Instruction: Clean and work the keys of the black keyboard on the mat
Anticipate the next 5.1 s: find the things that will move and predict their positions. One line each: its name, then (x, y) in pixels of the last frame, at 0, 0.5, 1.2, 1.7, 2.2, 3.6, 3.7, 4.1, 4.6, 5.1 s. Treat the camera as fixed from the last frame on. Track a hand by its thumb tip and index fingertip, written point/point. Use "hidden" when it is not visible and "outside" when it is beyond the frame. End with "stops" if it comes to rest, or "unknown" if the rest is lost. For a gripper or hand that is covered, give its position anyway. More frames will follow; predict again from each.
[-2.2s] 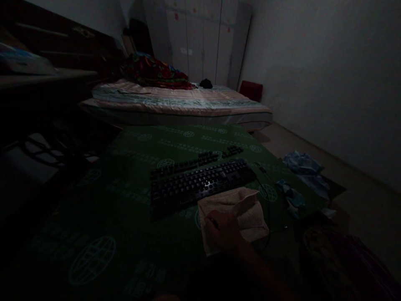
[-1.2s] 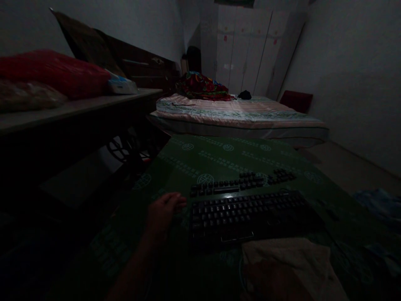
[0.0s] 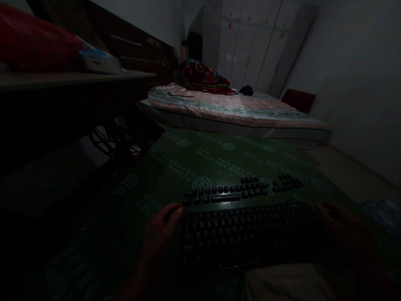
black keyboard: (251, 234) (248, 233) (247, 235) (245, 233) (245, 234) (242, 228) stops
black keycap: (244, 180) (244, 180) (244, 180) (244, 180) (244, 180) hidden hidden (242, 178) (244, 177) (254, 210)

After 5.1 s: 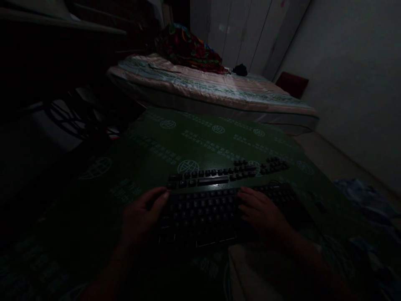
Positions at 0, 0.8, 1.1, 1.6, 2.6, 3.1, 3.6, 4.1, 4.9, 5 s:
right hand: (244, 213)/(239, 210) (244, 217)/(237, 213) (245, 217)/(236, 213) (244, 217)/(237, 214) (245, 218)/(237, 216) (242, 223)/(237, 216) (241, 227)/(236, 215) (243, 228)/(240, 219) (249, 221)/(246, 209) (247, 223)/(244, 212)

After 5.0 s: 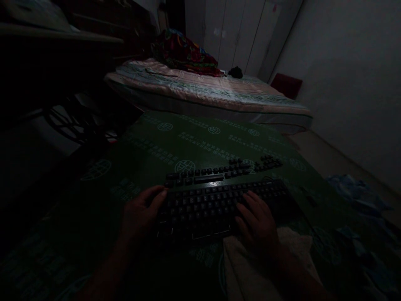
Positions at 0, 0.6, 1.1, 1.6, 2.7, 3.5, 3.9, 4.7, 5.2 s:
left hand: (166, 192)/(166, 191) (172, 197)/(173, 190) (229, 226)/(233, 212) (228, 232)/(230, 213) (232, 232)/(230, 213) stops
right hand: (240, 217)/(238, 207) (245, 213)/(243, 200) (257, 207)/(253, 193) (265, 200)/(261, 191) (265, 198)/(260, 192) (236, 161)/(233, 164) (233, 162)/(232, 164) unknown

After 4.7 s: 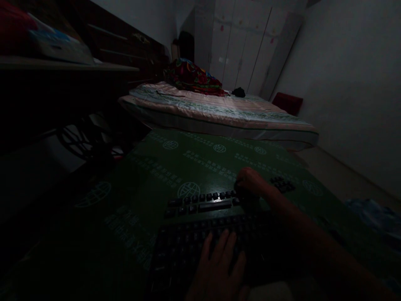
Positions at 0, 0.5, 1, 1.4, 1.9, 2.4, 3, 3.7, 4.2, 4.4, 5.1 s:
black keycap: hidden hidden hidden (252, 198) (254, 220) (251, 220) (250, 222) hidden hidden hidden hidden

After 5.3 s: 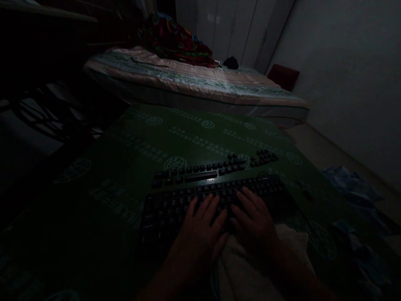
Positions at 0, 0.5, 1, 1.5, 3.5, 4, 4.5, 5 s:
black keycap: (230, 156) (230, 156) (230, 156) (230, 156) hidden (226, 156) (227, 150) (237, 182)
left hand: (228, 232)/(226, 213) (228, 231)/(227, 211) (228, 232)/(227, 211) (232, 227)/(232, 208) (235, 233)/(232, 210) (237, 233)/(232, 210) stops
right hand: (234, 217)/(232, 209) (253, 205)/(248, 195) (258, 198)/(254, 190) (256, 200)/(253, 192) (229, 158)/(227, 157) (229, 158)/(227, 157) (229, 156)/(227, 154) (245, 204)/(241, 204)

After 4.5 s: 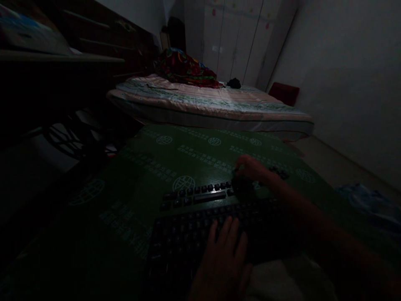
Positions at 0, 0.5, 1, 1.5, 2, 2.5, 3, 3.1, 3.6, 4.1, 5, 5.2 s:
black keycap: (236, 168) (250, 205) (245, 207) (245, 209) (245, 209) (245, 209) (244, 208) (244, 208) (245, 208) (245, 208) hidden hidden
right hand: (238, 174)/(236, 172) (259, 229)/(255, 229) (255, 229)/(250, 230) (256, 230)/(252, 233) (256, 230)/(252, 234) (255, 230)/(254, 236) (255, 230)/(253, 234) (256, 230)/(253, 234) (252, 228)/(250, 232) (252, 229)/(250, 231) (260, 228)/(257, 230) (257, 228)/(253, 231)

